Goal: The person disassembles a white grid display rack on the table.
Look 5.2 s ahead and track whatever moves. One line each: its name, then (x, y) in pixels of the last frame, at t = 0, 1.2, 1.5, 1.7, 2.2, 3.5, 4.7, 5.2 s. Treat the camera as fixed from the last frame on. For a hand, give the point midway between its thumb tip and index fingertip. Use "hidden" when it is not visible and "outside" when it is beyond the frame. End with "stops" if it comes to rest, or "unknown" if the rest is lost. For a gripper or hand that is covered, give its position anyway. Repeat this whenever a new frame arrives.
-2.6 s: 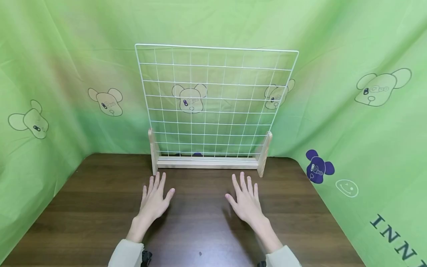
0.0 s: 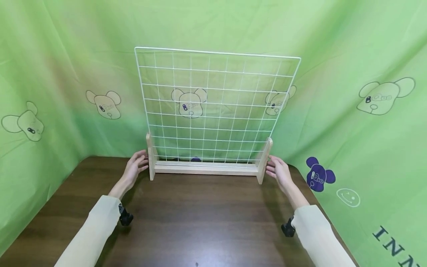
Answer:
white wire grid panel: (213, 111) (214, 110) (214, 111) (213, 111) (212, 111) (198, 118) (181, 126) (182, 127)
wooden rack base stand: (207, 169) (206, 169) (206, 169) (206, 169) (206, 170) (197, 176) (186, 187) (184, 188)
left hand: (156, 152) (159, 141) (159, 141) (158, 141) (159, 143) (143, 157) (124, 189) (124, 190)
right hand: (284, 156) (280, 150) (280, 148) (279, 146) (281, 146) (268, 143) (253, 142) (256, 143)

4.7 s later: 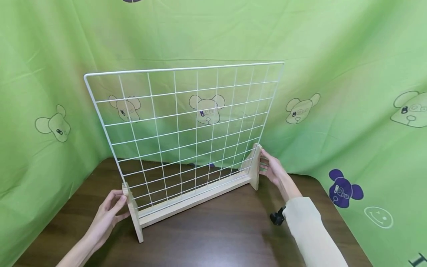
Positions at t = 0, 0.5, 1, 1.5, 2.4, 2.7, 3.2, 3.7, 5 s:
left hand: (138, 195) (138, 197) (142, 192) (144, 190) stops
right hand: (270, 151) (273, 153) (273, 157) (274, 162) (241, 163) (241, 162) (238, 160) (236, 158) (236, 157)

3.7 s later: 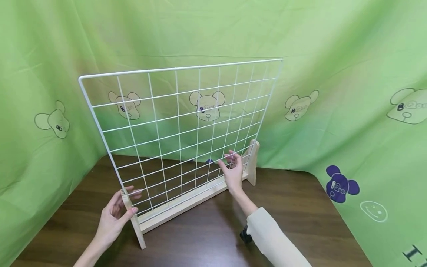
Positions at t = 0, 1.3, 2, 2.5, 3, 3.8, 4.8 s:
white wire grid panel: (197, 133) (198, 133) (198, 133) (196, 132) (196, 132) (197, 131) (198, 124)

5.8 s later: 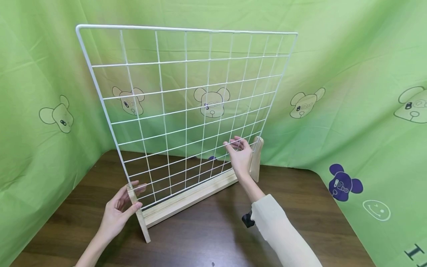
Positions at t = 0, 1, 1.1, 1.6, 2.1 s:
white wire grid panel: (205, 109) (210, 96) (210, 95) (209, 91) (209, 90)
right hand: (241, 140) (244, 132) (244, 132) (244, 128) (245, 128)

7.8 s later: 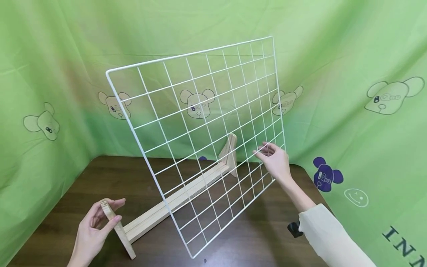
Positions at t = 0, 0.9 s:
white wire grid panel: (214, 139) (224, 168)
wooden rack base stand: (185, 194) (163, 201)
left hand: (129, 210) (102, 232)
right hand: (269, 147) (279, 161)

